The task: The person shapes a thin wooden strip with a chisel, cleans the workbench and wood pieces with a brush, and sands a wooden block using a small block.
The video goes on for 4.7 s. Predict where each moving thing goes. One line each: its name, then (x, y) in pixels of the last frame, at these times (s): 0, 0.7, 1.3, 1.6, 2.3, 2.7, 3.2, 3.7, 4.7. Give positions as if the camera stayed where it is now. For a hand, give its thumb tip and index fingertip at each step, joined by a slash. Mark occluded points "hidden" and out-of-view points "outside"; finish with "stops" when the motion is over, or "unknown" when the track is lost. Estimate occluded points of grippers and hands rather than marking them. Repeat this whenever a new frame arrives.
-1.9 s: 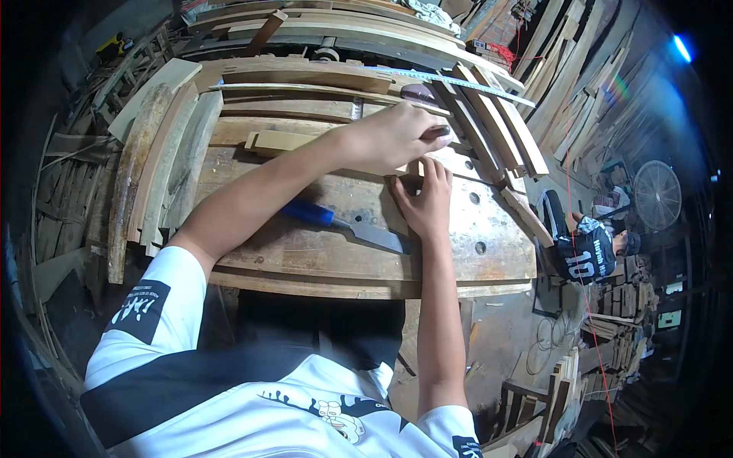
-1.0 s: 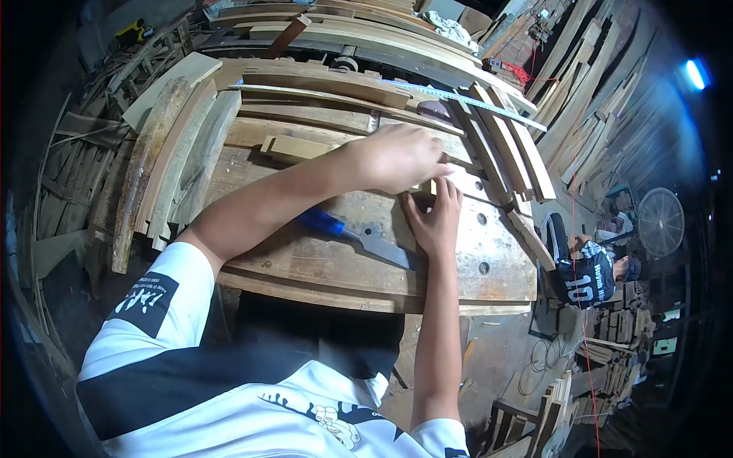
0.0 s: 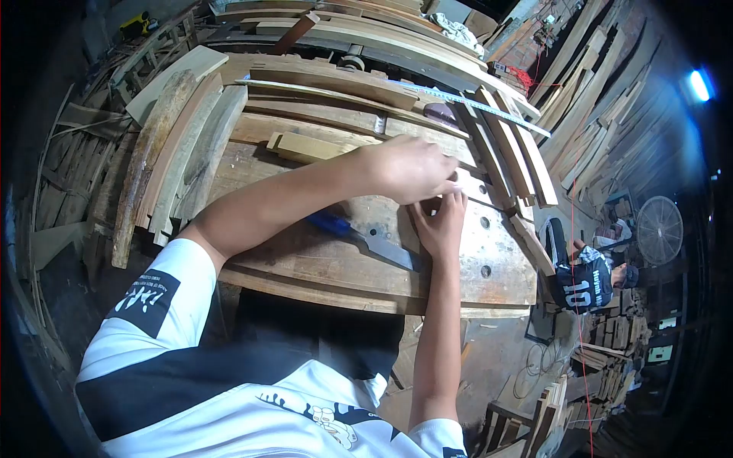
wooden-handled paint brush: (449, 176) (441, 169) (450, 173) (470, 174) (472, 170) (448, 165) (447, 179) (363, 168) (440, 139)
pale wooden block with tenon ends: (348, 156) (345, 156) (344, 155) (345, 157) (346, 156) (343, 155) (347, 157) (357, 166) (358, 174)
left hand: (456, 189)/(437, 172) (450, 180)/(431, 162) (457, 186)/(438, 168) (480, 191)/(460, 173) (491, 184)/(465, 180) (456, 176)/(436, 159) (489, 149)/(471, 158) (462, 153)/(442, 141) (448, 160)/(431, 147)

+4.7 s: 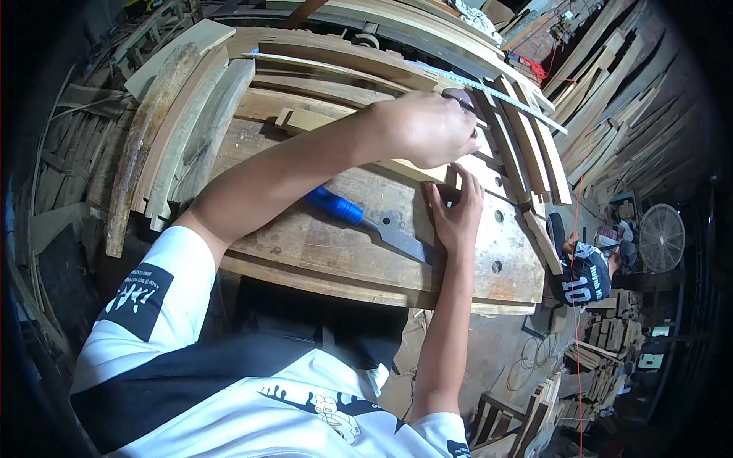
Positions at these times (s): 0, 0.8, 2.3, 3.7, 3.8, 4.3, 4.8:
wooden-handled paint brush: (467, 128) (471, 140) (390, 163) (389, 161) (372, 159) (504, 164) (392, 160)
pale wooden block with tenon ends: (372, 158) (373, 159) (377, 154) (376, 154) (376, 155) (361, 138) (380, 155)
left hand: (475, 152)/(456, 136) (475, 156)/(458, 141) (489, 161)/(458, 147) (481, 160)/(466, 139) (465, 154)/(449, 136) (506, 185)/(488, 168) (494, 147)/(462, 136)

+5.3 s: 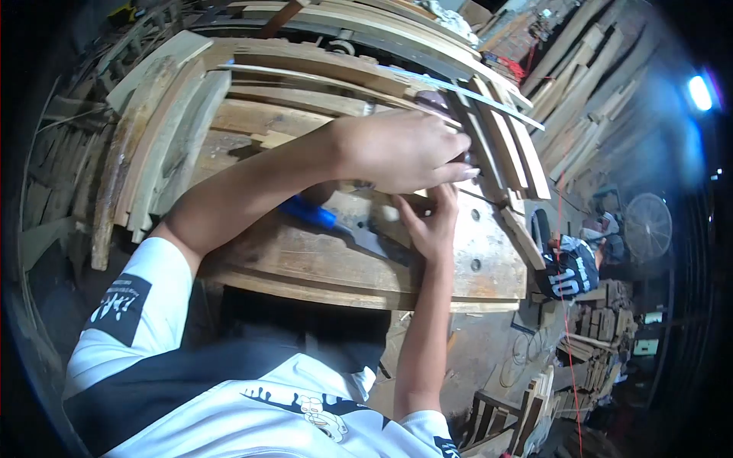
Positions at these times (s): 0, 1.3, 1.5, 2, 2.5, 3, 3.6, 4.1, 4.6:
wooden-handled paint brush: (458, 158) (451, 167) (437, 164) (431, 157) (448, 163) (459, 169) (458, 163) (456, 156) (447, 160)
pale wooden block with tenon ends: (344, 167) (352, 169) (352, 169) (346, 168) (349, 166) (344, 168) (344, 177) (349, 191) (342, 193)
left hand: (467, 175)/(441, 161) (378, 185)/(383, 164) (381, 185)/(384, 165) (376, 185)/(379, 168) (376, 186)/(372, 165) (381, 178)/(384, 167) (388, 196)/(395, 170) (391, 209)/(397, 187) (397, 205)/(392, 184)
right hand: (400, 204)/(416, 188) (443, 165)/(442, 162) (438, 170)/(440, 172) (419, 159)/(415, 155) (445, 156)/(445, 152) (455, 153)/(444, 150) (456, 146)/(449, 145) (446, 153)/(436, 145) (443, 153)/(432, 148)

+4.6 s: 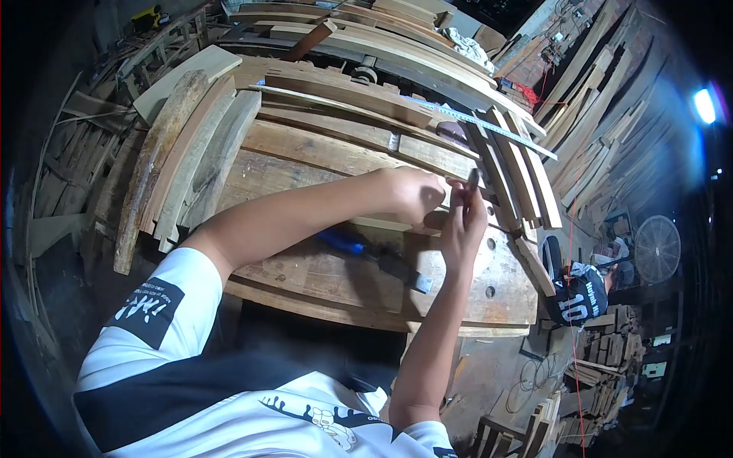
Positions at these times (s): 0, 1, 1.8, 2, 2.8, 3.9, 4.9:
wooden-handled paint brush: (468, 192) (467, 205) (476, 210) (470, 196) (478, 203) (462, 185) (462, 141)
left hand: (420, 234)/(416, 213) (420, 226)/(420, 210) (420, 235)/(419, 211) (422, 232)/(422, 207) (423, 233)/(423, 216) (435, 220)/(431, 177) (449, 159)/(437, 148)
right hand: (465, 186)/(455, 181) (476, 186)/(459, 182) (485, 191)/(469, 187) (472, 191)/(471, 184) (472, 195)/(467, 187) (454, 181)/(451, 176) (424, 225)/(443, 212)

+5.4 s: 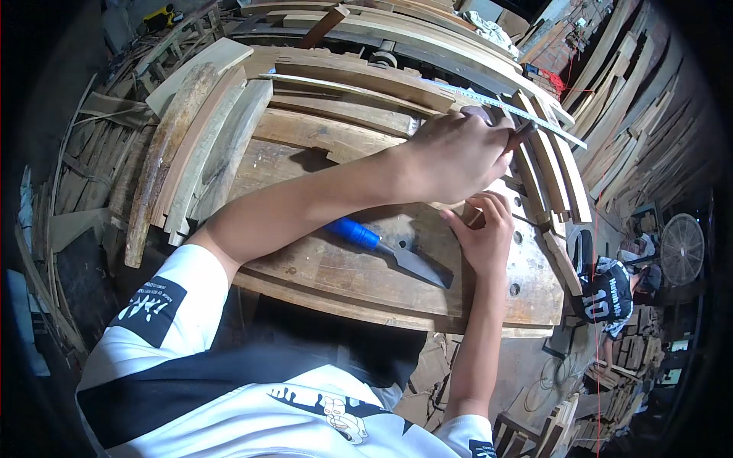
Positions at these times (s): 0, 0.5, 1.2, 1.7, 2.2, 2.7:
wooden-handled paint brush: (508, 142) (503, 175) (507, 196) (508, 192) (501, 203) (505, 199)
left hand: (498, 156)/(486, 142) (492, 186)/(487, 163) (493, 207)/(489, 181) (488, 204)/(486, 180) (478, 212)/(478, 190) (475, 205)/(480, 190)
right hand: (445, 215)/(470, 203) (441, 219)/(468, 199) (445, 222)/(461, 201) (460, 223)/(470, 207) unknown

